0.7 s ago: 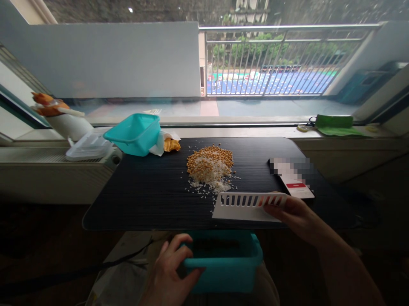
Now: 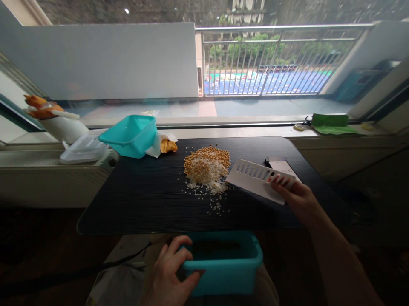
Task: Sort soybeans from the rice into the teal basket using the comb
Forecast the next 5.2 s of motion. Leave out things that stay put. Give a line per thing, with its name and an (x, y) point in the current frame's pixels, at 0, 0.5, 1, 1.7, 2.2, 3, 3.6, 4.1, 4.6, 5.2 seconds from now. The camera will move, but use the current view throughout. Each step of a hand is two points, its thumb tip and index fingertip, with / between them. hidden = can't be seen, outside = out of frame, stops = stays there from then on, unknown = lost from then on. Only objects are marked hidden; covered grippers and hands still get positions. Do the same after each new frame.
white slotted plastic comb: (259, 181) (259, 187) (259, 198) (255, 184) (247, 184) (238, 204) (224, 176) (226, 182) (223, 184) (223, 191)
teal plastic basket: (221, 262) (221, 262) (223, 262) (222, 262) (219, 262) (213, 260) (211, 261) (204, 260) (198, 259) (199, 258)
left hand: (192, 268)/(190, 271) (192, 266)/(191, 270) (194, 266)/(192, 269) (194, 267)/(192, 270) (191, 267)/(189, 270) (185, 265)/(184, 268) (183, 268)/(181, 269) (176, 269)/(174, 269) (171, 264)/(170, 266) (172, 264)/(170, 267)
right hand: (271, 183)/(269, 181) (273, 189)/(269, 187) (275, 199)/(269, 196) (268, 186)/(264, 184) (259, 185)/(254, 184) (251, 203)/(245, 202) (234, 179)/(232, 178) (237, 185)/(234, 184) (233, 186)/(232, 187) (235, 193)/(232, 193)

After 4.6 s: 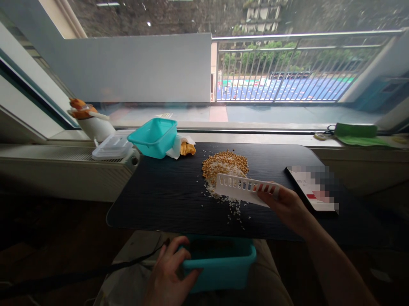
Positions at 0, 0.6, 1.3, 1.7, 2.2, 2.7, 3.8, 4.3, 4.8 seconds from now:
white slotted plastic comb: (246, 190) (246, 196) (241, 221) (240, 186) (248, 191) (246, 194) (253, 188) (246, 182) (249, 194)
left hand: (190, 264)/(189, 267) (191, 265)/(190, 268) (191, 267)/(190, 269) (189, 270)/(189, 271) (191, 266)/(190, 268) (191, 266)/(190, 269) (185, 276)/(188, 276) (187, 275)/(188, 275) (187, 271)/(189, 272)
right hand: (258, 192)/(255, 193) (260, 199)/(255, 199) (257, 217)/(250, 216) (250, 190)/(248, 188) (261, 194)/(257, 193) (260, 197)/(255, 194) (264, 190)/(263, 189) (257, 183)/(256, 185) (262, 198)/(257, 196)

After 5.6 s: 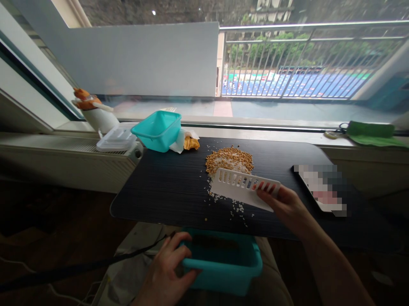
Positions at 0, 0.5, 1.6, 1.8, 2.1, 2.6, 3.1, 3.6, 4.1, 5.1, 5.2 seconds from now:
white slotted plastic comb: (245, 188) (243, 195) (274, 184) (276, 187) (275, 188) (275, 193) (274, 200) (274, 194) (268, 199) (254, 185) (253, 189)
teal plastic basket: (222, 262) (217, 259) (242, 269) (242, 269) (242, 269) (241, 268) (239, 268) (239, 267) (238, 267) (231, 265) (227, 263)
left hand: (187, 265)/(189, 266) (186, 262)/(187, 263) (204, 274)/(207, 273) (205, 272)/(208, 272) (205, 272)/(207, 272) (205, 271)/(206, 271) (203, 270)/(206, 270) (203, 270)/(205, 269) (202, 270)/(204, 269) (196, 269)/(198, 270) (193, 267)/(195, 268)
right hand: (257, 191)/(255, 190) (258, 197)/(252, 197) (290, 187)/(283, 185) (293, 189)/(285, 187) (292, 191)/(283, 189) (290, 195)/(283, 193) (291, 202)/(284, 199) (289, 198)/(282, 196) (283, 201)/(276, 199) (266, 187)/(263, 187) (267, 190)/(263, 189)

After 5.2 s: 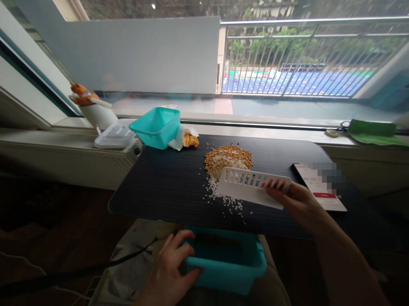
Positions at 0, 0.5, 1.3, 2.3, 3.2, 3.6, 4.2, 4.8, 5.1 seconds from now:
white slotted plastic comb: (252, 187) (249, 191) (245, 205) (251, 178) (261, 184) (256, 190) (246, 197) (256, 186) (255, 188)
right hand: (266, 188)/(262, 187) (263, 191)/(258, 190) (261, 206)/(253, 204) (263, 181)/(259, 181) (275, 188)/(272, 186) (271, 192)/(266, 190) (261, 196)/(254, 195) (269, 188)/(265, 188) (268, 191)/(264, 190)

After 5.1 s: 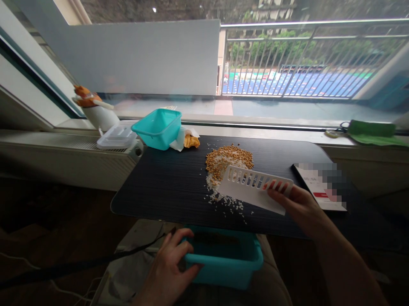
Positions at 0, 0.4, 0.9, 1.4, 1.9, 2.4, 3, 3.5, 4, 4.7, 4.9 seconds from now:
white slotted plastic comb: (255, 188) (249, 194) (246, 212) (250, 179) (249, 182) (253, 191) (257, 205) (275, 223) (265, 171) (276, 180) (274, 183)
teal plastic basket: (222, 257) (222, 257) (223, 257) (222, 257) (222, 257) (225, 259) (226, 259) (233, 264) (232, 263) (235, 264) (236, 265)
left hand: (189, 260)/(192, 262) (190, 260)/(192, 262) (191, 259)/(192, 262) (191, 261)/(191, 263) (190, 261)/(191, 263) (192, 262)/(193, 264) (193, 263)/(195, 264) (200, 264)/(201, 266) (198, 266)/(199, 266) stops
right hand: (268, 190)/(264, 190) (264, 195)/(259, 194) (262, 209)/(253, 207) (261, 183)/(259, 184) (260, 184)/(259, 184) (266, 193)/(261, 192) (272, 206)/(265, 204) (295, 225)/(285, 220) (274, 175)/(272, 175) (287, 183)/(283, 182) (288, 185)/(284, 184)

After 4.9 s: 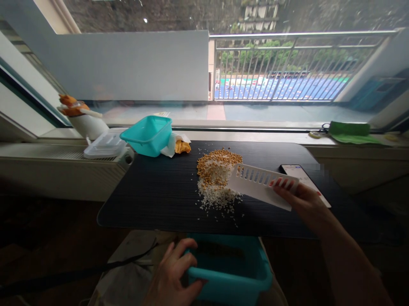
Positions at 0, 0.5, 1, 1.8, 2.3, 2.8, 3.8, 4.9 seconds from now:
white slotted plastic comb: (262, 184) (263, 193) (266, 201) (268, 216) (284, 192) (283, 197) (254, 227) (256, 210)
left hand: (192, 276)/(194, 275) (194, 277)/(196, 276) (195, 275)/(197, 275) (196, 272)/(197, 274) (195, 274)/(198, 275) (200, 274)/(203, 275) (195, 273)/(196, 275) (198, 264)/(199, 266)
right hand: (274, 186)/(272, 185) (276, 195)/(272, 193) (279, 201)/(273, 199) (286, 216)/(277, 213) (298, 192)/(295, 192) (299, 199)/(295, 197) (270, 227)/(261, 225) (278, 228)/(262, 212)

